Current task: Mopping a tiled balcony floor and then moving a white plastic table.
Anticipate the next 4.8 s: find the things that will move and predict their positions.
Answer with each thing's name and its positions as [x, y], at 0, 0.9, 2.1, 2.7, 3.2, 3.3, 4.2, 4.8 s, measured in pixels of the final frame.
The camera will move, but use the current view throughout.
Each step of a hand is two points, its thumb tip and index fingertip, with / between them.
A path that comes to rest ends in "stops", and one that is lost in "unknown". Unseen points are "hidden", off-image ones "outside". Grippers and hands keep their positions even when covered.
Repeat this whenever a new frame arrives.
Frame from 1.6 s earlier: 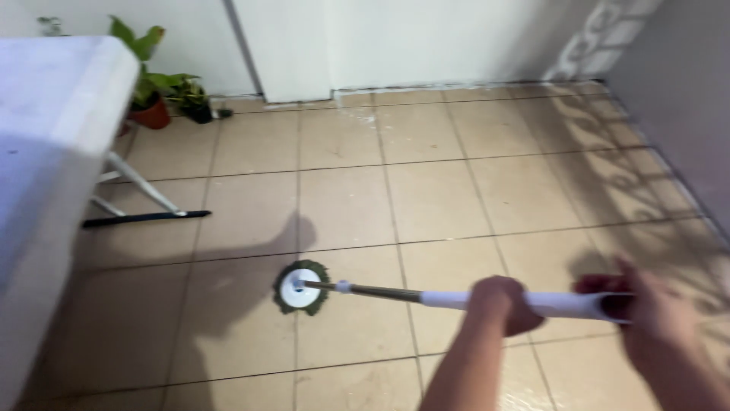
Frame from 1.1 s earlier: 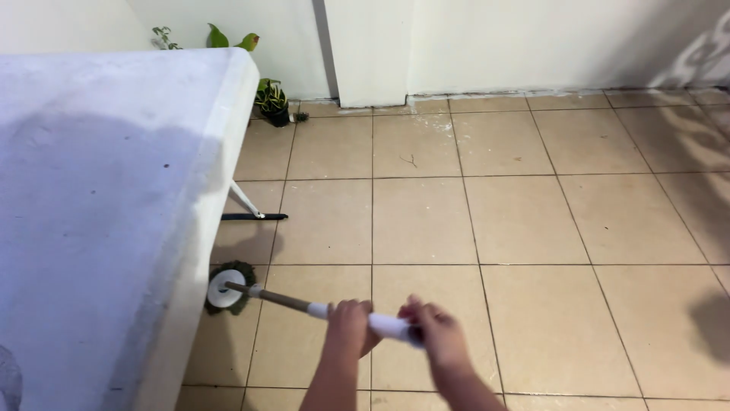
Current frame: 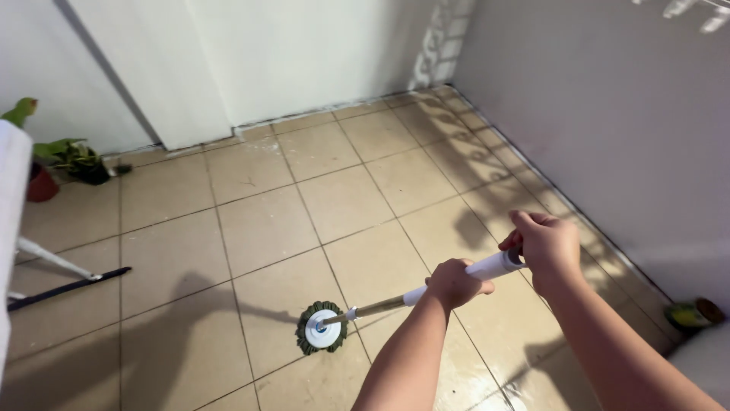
spin mop with round green head: [390, 304] [318, 401] outside outside outside outside hidden hidden
left hand: [489, 291]/[477, 278] [399, 376]/[378, 366] outside outside outside outside [696, 324]/[688, 342] outside
right hand: [512, 213]/[506, 225] [398, 382]/[391, 374] outside outside outside outside outside outside

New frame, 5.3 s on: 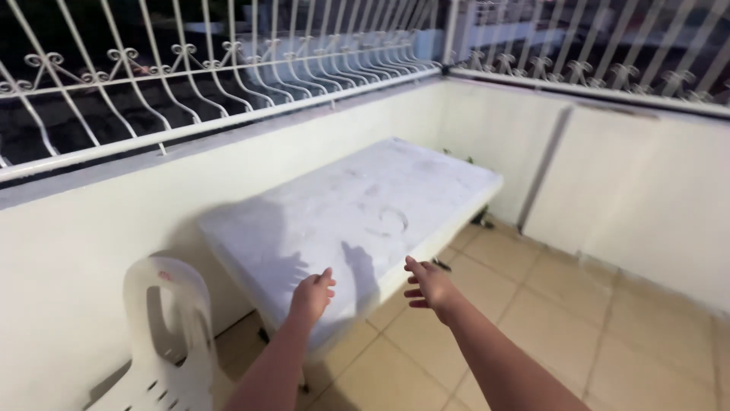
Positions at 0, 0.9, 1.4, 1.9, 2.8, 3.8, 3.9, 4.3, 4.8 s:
white plastic folding table: [348, 223] [348, 223] [348, 223] [348, 223] [394, 212] [397, 223] [397, 227] [417, 235] [451, 242]
left hand: [329, 276]/[334, 291] [277, 255]/[272, 269] [226, 299]/[203, 306] [236, 311]/[207, 306] [442, 188]/[423, 181] [440, 199]/[419, 193] [444, 202]/[423, 195] [475, 203]/[453, 196] [552, 216]/[528, 203]
right hand: [410, 263]/[408, 274] [391, 208]/[390, 221] [414, 198]/[418, 207] [422, 191]/[430, 187] [459, 187]/[468, 182] [459, 186]/[458, 208] [462, 189]/[460, 210] [496, 195]/[491, 218] [575, 219]/[571, 243]

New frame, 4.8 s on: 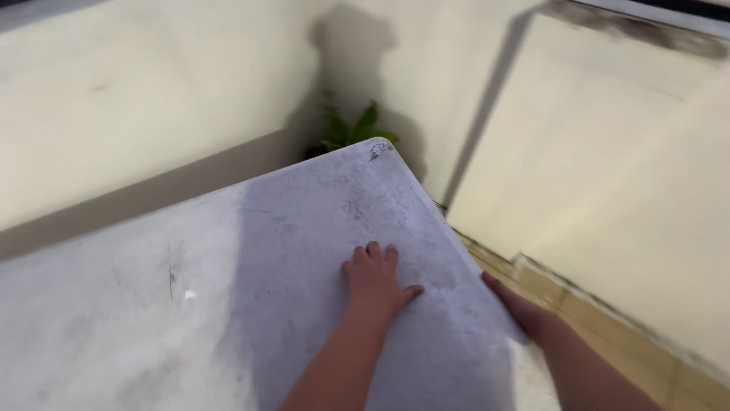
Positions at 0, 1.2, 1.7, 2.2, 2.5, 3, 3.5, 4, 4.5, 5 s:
white plastic folding table: [217, 320] [206, 328] [206, 328] [206, 328] [206, 328] [135, 359] [79, 389] outside outside [132, 405]
left hand: [419, 291]/[388, 248] outside/[15, 380] outside outside outside outside outside outside outside outside
right hand: [487, 274]/[477, 303] outside/[223, 369] outside outside outside outside outside outside outside outside

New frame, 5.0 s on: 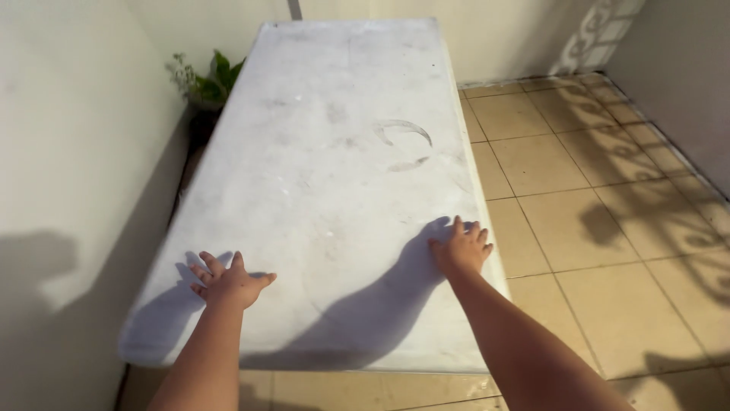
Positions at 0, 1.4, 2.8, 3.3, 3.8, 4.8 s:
white plastic folding table: [331, 154] [415, 163] [427, 145] [423, 151] [414, 151] [419, 141]
left hand: [274, 276]/[234, 251] [343, 198]/[325, 167] [407, 217]/[358, 177] [384, 218]/[339, 179] [371, 230]/[323, 199] [386, 214]/[344, 184]
right hand: [431, 239]/[462, 215] [432, 264]/[470, 277] [474, 350]/[478, 373] [432, 346]/[452, 375] [422, 365]/[438, 383] [455, 355]/[439, 358]

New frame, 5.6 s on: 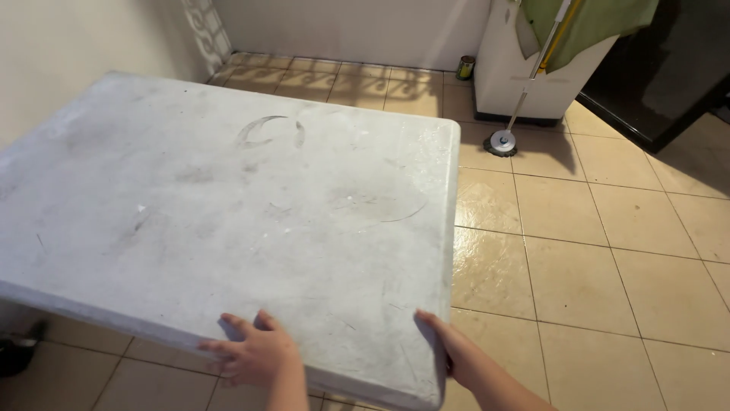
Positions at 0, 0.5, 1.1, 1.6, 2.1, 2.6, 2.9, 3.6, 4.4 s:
white plastic folding table: [222, 200] [215, 197] [218, 204] [225, 212] [239, 216] [231, 224] [216, 256] [196, 285] [194, 258]
left hand: [263, 311]/[223, 314] [359, 276]/[323, 254] [375, 280]/[325, 253] [374, 284]/[324, 256] [375, 286]/[322, 262] [403, 275]/[361, 244] [411, 276]/[371, 240] [431, 270]/[383, 214] [419, 236]/[367, 186]
right hand: [421, 311]/[418, 330] [381, 256]/[417, 221] [386, 276]/[423, 231] [409, 275]/[433, 290] [413, 274]/[422, 286] [433, 238]/[416, 262] [430, 230]/[419, 264] [444, 220]/[405, 242] [412, 189]/[388, 198]

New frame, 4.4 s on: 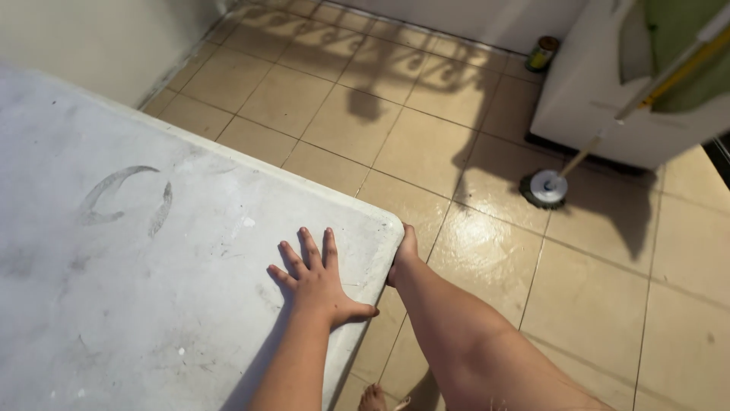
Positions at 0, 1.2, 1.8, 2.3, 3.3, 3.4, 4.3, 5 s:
white plastic folding table: [103, 280] [220, 145] [269, 114] [231, 123] [267, 92] stops
left hand: [373, 317]/[324, 229] [440, 92]/[389, 45] [495, 57]/[443, 17] [407, 106]/[345, 75] [193, 236]/[133, 226] [167, 238]/[108, 225] outside [97, 149]/[88, 121]
right hand: [402, 223]/[370, 226] [431, 58]/[407, 70] [477, 34]/[454, 47] [415, 16]/[430, 17] [220, 200]/[213, 152] [196, 201]/[190, 154] [103, 146]/[110, 105] [83, 176]/[100, 136]

